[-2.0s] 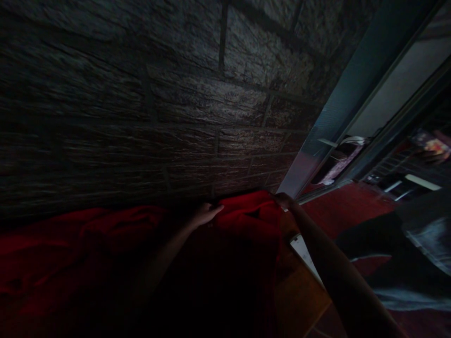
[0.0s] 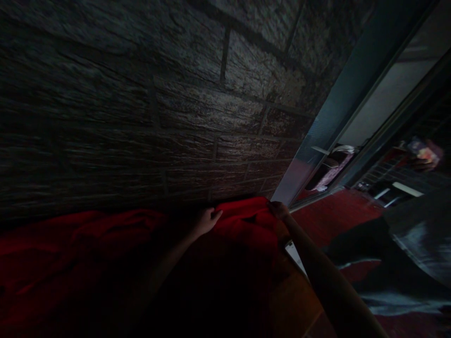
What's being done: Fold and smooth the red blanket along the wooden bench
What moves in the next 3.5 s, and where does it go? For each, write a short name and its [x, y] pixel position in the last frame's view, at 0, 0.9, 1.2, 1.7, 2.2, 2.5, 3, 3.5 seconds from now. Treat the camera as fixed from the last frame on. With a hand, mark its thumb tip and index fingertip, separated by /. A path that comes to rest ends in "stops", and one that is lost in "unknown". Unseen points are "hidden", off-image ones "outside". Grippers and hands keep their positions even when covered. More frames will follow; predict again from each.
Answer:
red fringed cloth: [248, 220] [250, 220] [255, 229] [251, 234] [260, 236] [258, 234] [260, 233] [262, 232]
left hand: [221, 212]/[217, 220] [220, 209]/[217, 209] [245, 219]/[245, 206] [278, 221]/[278, 209] [258, 224]/[263, 210] [237, 276]/[249, 249] [246, 316]/[263, 288] [228, 282]/[242, 257]

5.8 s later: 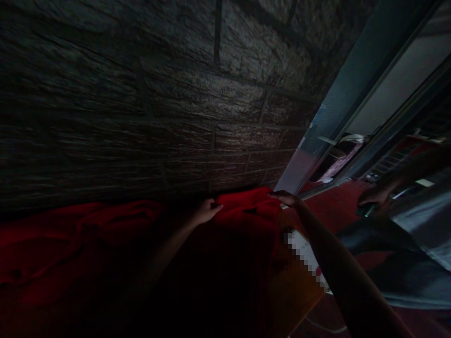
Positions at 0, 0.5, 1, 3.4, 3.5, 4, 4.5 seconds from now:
left hand: [222, 205]/[218, 208] [223, 204]/[218, 206] [222, 201]/[217, 193] [222, 209]/[222, 203] [220, 207]/[220, 202] [223, 206]/[218, 207] [223, 209]/[217, 207]
right hand: [267, 195]/[268, 201] [266, 197]/[267, 202] [277, 199]/[276, 193] [266, 191]/[271, 197] [266, 191]/[271, 197] stops

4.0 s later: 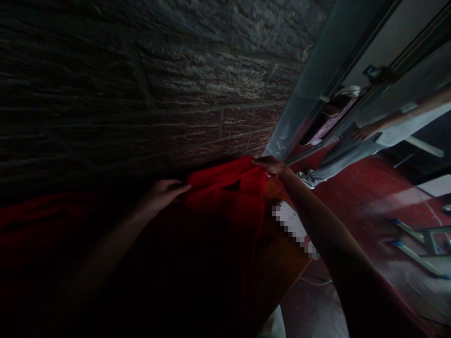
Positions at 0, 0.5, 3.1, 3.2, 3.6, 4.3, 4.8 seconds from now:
red fringed cloth: [234, 191] [232, 190] [232, 188] [232, 189] [232, 189] [234, 198] [234, 202]
left hand: [193, 186]/[188, 187] [193, 191]/[188, 187] [193, 194]/[190, 192] [193, 194]/[190, 192] [196, 191]/[189, 193] [219, 242]/[206, 247] [225, 251]/[217, 246]
right hand: [249, 160]/[250, 165] [248, 162]/[252, 167] [257, 164]/[260, 170] [257, 164]/[260, 171] [257, 165]/[258, 172] [265, 193]/[264, 193] [260, 206]/[260, 205]

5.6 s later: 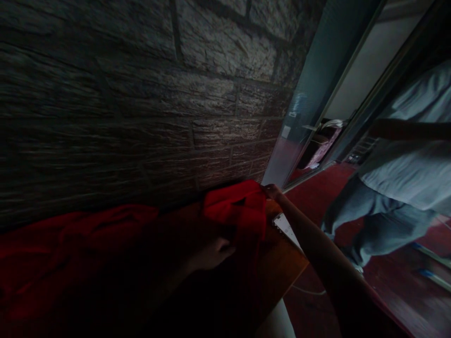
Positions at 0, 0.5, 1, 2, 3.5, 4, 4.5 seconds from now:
left hand: [238, 246]/[232, 255] [238, 247]/[235, 243] [214, 213]/[211, 194] [213, 211]/[215, 197] [215, 210]/[215, 197] [209, 202]/[205, 192] [217, 211]/[211, 193]
right hand: [260, 185]/[262, 191] [256, 243]/[258, 250] [261, 245]/[261, 235] [263, 238]/[258, 218] unknown

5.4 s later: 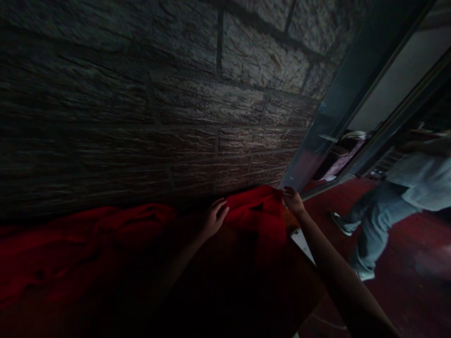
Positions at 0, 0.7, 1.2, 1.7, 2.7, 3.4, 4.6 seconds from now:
red fringed cloth: [257, 209] [262, 217] [261, 217] [260, 214] [266, 223] stops
crumpled red cloth: [85, 242] [85, 242] [85, 242] [85, 242] [49, 271] [16, 305] [124, 262]
left hand: [227, 208]/[228, 202] [228, 212]/[226, 203] [230, 214]/[229, 211] [233, 217]/[236, 208] [119, 245]/[107, 234] [124, 259]/[130, 246] [167, 259]/[167, 245]

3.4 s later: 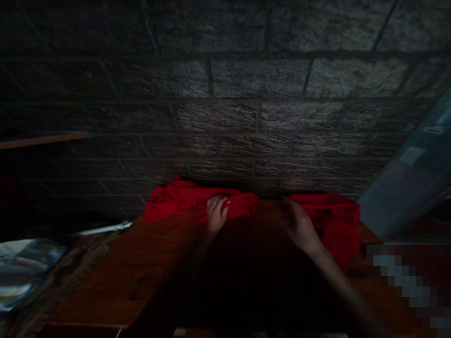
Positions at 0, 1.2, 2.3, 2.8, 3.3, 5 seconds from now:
crumpled red cloth: [201, 201] [231, 203] [236, 215] [222, 211] [223, 206] [220, 211]
left hand: [229, 203]/[230, 199] [247, 215]/[246, 208] [154, 184]/[151, 178] [224, 231]/[223, 202] [187, 186]/[187, 176] unknown
right hand: [280, 215]/[283, 199] [297, 194]/[288, 195] [320, 191]/[312, 193] [265, 224]/[267, 201] [269, 221]/[271, 215] [266, 212]/[269, 197]

